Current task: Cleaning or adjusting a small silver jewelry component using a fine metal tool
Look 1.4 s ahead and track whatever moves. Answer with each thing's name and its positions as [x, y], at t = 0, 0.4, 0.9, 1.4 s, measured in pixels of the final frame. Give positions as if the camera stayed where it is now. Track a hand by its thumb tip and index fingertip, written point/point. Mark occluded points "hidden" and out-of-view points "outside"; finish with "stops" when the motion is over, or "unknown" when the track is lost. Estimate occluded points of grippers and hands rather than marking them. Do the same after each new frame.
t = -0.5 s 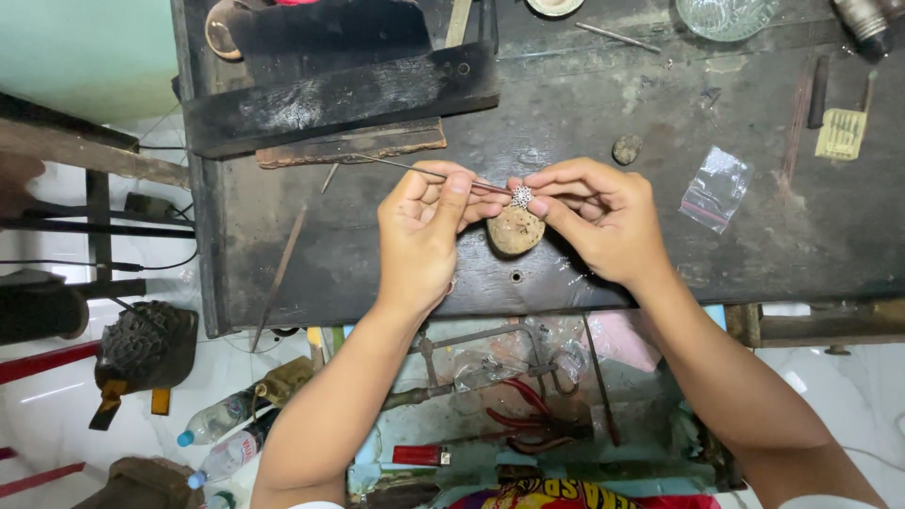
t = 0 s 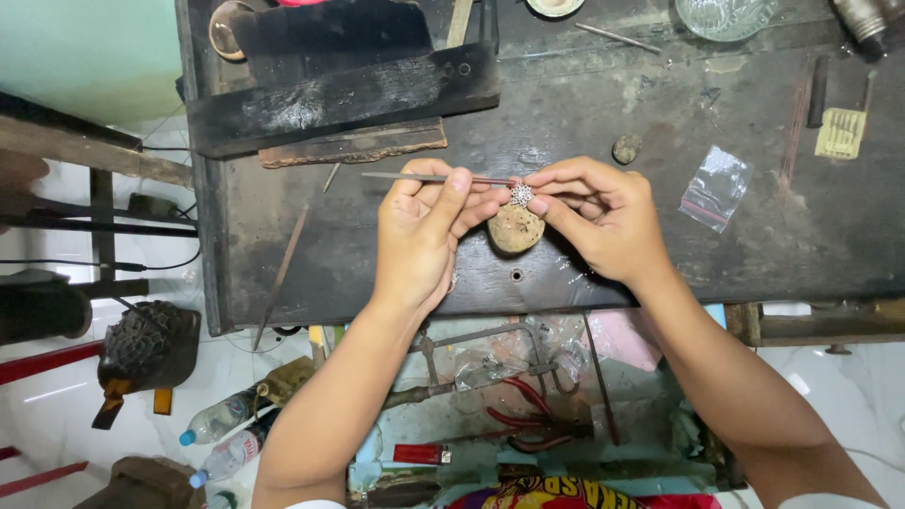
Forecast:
thin metal needle file: [438, 178] [450, 178] [436, 219] [451, 224]
left hand: [459, 173]/[458, 170] [442, 169]/[460, 168] [498, 202]/[494, 200] [498, 201]/[503, 207]

